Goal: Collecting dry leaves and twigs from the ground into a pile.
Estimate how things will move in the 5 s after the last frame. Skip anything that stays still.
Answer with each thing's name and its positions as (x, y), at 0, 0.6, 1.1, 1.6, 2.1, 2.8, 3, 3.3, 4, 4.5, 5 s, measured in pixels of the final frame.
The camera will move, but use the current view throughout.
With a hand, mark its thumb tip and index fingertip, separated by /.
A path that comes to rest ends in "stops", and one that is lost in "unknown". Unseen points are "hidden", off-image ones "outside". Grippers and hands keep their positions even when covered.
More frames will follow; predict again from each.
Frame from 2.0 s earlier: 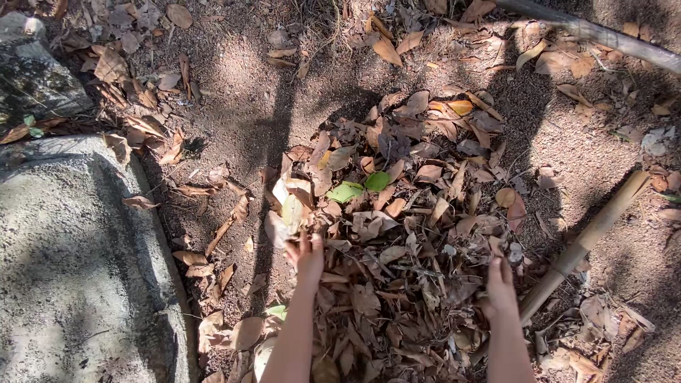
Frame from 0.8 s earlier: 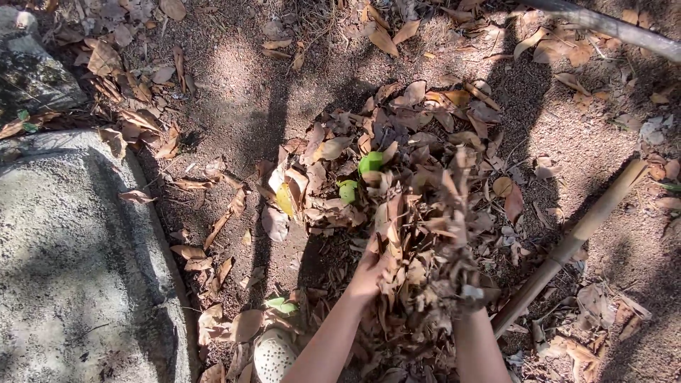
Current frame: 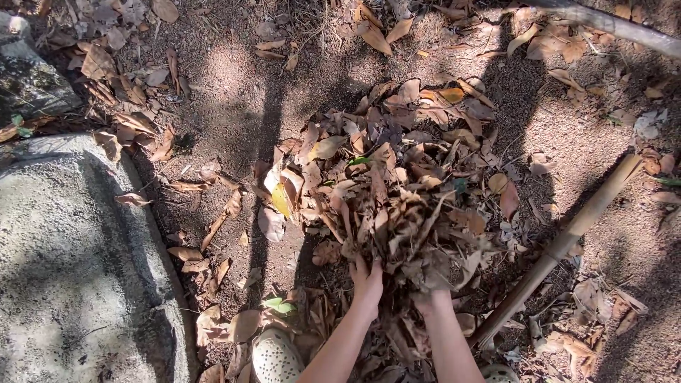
pile of dry brown leaves: (402, 213) (406, 196) (419, 189) (483, 187) (644, 225) (505, 199) (406, 188) (352, 211) (343, 223) (347, 214) (347, 214)
left hand: (378, 262)/(356, 256) (318, 215)/(300, 206) (401, 209)/(369, 195) (396, 205)/(387, 198) (443, 197)/(398, 171) (371, 166)/(322, 138) (362, 192)/(318, 169) (376, 244)/(368, 235) (360, 214)/(330, 192) (339, 220)/(311, 208) (355, 220)/(332, 204)
right hand: (424, 267)/(421, 256) (499, 225)/(508, 220) (414, 223)/(437, 216) (515, 225)/(540, 203) (657, 276)/outside (546, 241)/(568, 222) (535, 236)/(549, 222) (498, 229)/(509, 213) (474, 240)/(483, 218) (451, 230)/(484, 203) (450, 230)/(471, 213)

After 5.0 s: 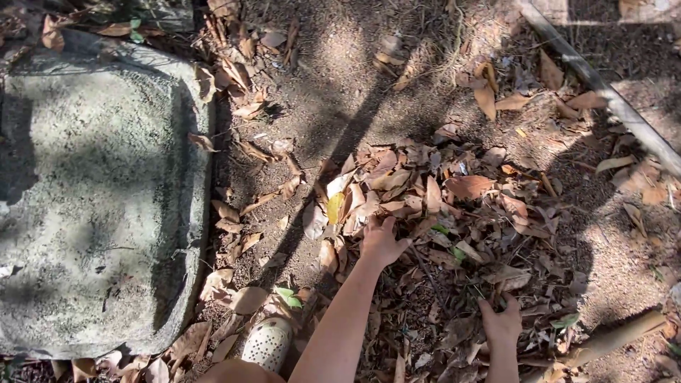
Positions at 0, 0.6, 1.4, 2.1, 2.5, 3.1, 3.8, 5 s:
pile of dry brown leaves: (447, 239) (447, 239) (447, 239) (479, 252) (470, 256) (470, 258) (468, 255) (472, 253)
left hand: (407, 244)/(390, 217) (414, 238)/(392, 214) (408, 222)/(391, 207) (399, 227)/(376, 200) (397, 232)/(375, 206) (415, 238)/(389, 208) (423, 221)/(381, 189) (461, 272)/(466, 250)
right hand: (479, 299)/(505, 295) (455, 284)/(474, 262) (496, 276)/(505, 270) (519, 300)/(545, 305) (519, 323)/(553, 341) (513, 306)/(525, 298) (512, 298)/(519, 289) (462, 288)/(474, 280)

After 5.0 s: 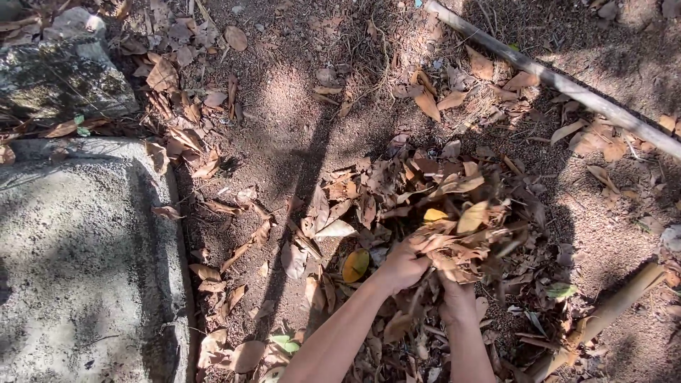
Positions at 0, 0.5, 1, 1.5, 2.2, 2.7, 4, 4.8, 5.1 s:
pile of dry brown leaves: (436, 234) (443, 234) (456, 237) stops
handful of dry leaves: (463, 234) (485, 240) (554, 271) (556, 275) (562, 305) (570, 310) (623, 323) (657, 343) (650, 342)
left hand: (429, 257)/(430, 234) (425, 217)/(427, 199) (436, 260)/(445, 206) (479, 251)/(478, 237) (525, 302)/(524, 284) outside/(599, 312) (550, 367)/(561, 349) (524, 331)/(565, 305) (550, 340)/(580, 328)
right hand: (441, 269)/(452, 257) (501, 268)/(508, 259) (540, 274)/(523, 266) (536, 291)/(532, 277) (529, 312)/(537, 296) (532, 320)/(542, 292) (618, 336)/(584, 310) (643, 338)/(625, 313) (634, 337)/(617, 313)

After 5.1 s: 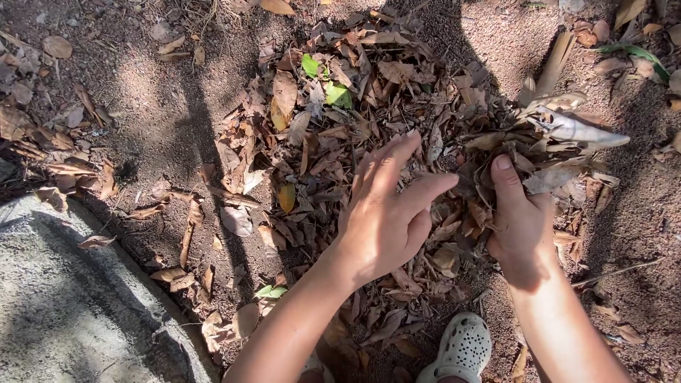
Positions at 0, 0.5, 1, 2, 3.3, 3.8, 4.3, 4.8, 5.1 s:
handful of dry leaves: (521, 154) (448, 176) (481, 178) (490, 173) hidden hidden hidden hidden hidden
small bundle of twigs: hidden hidden hidden hidden (392, 100) (429, 167) (425, 177) hidden hidden
left hand: (424, 208)/(443, 181) (453, 223)/(453, 189) (436, 225)/(383, 137) (375, 212)/(371, 193) (389, 194)/(377, 153) (406, 193)/(410, 178) (409, 205)/(417, 184) (350, 225)/(339, 207) (321, 189)/(310, 192)
right hand: (503, 158)/(492, 143) (441, 216)/(445, 170) (480, 165)/(477, 153) (504, 151)/(481, 146) (566, 142)/(523, 158) (444, 169)/(435, 170) (450, 180)/(449, 171) (482, 181)/(478, 175) (483, 182)/(479, 175)

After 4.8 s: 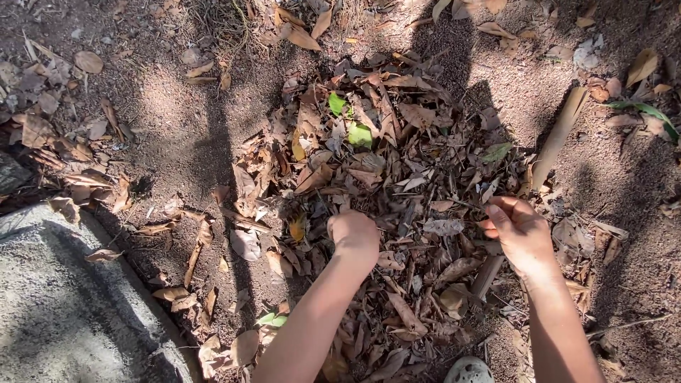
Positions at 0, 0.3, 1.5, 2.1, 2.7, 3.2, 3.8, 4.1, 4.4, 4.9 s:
small bundle of twigs: hidden hidden hidden hidden (351, 174) (360, 186) (374, 203) (361, 191) (357, 188) (371, 192)
left hand: (360, 242)/(350, 224) (337, 205)/(325, 207) (381, 270)/(392, 256) (361, 257)/(367, 243) (339, 208)/(334, 201) (332, 217)/(330, 212) (369, 213)/(366, 202) (360, 210)/(357, 205) (355, 212)/(352, 208) (375, 209)/(370, 214)
right hand: (494, 209)/(490, 202) (495, 210)/(491, 203) (476, 236)/(479, 229) (409, 301)/(408, 280) (470, 245)/(459, 232) (459, 237)/(466, 214) (432, 229)/(436, 210) (425, 218)/(423, 194) (432, 224)/(427, 209) (393, 218)/(390, 212)

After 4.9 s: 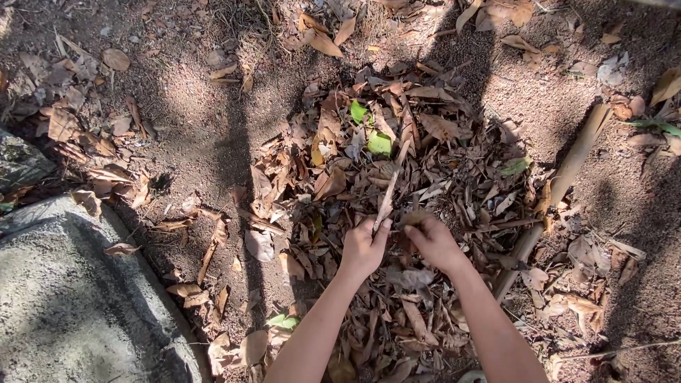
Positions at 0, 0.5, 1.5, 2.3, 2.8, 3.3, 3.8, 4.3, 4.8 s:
small bundle of twigs: (385, 204) (413, 208) (387, 234) (364, 245) (408, 234) (357, 244) (421, 260) (464, 272) (439, 262)
left hand: (389, 222)/(384, 226) (416, 235)/(417, 239) (400, 246)/(411, 248) (371, 245)/(385, 256) (416, 258)/(426, 256) (370, 240)/(381, 240) (445, 277)/(445, 267) (465, 301)/(454, 256) (459, 286)/(464, 276)
right hand: (406, 231)/(403, 224) (430, 221)/(432, 217) (474, 249)/(477, 234) (412, 271)/(431, 252) (439, 276)/(443, 269) (465, 272)/(456, 269) (465, 278)/(448, 273) (485, 275)/(475, 276) (486, 277)/(477, 277)

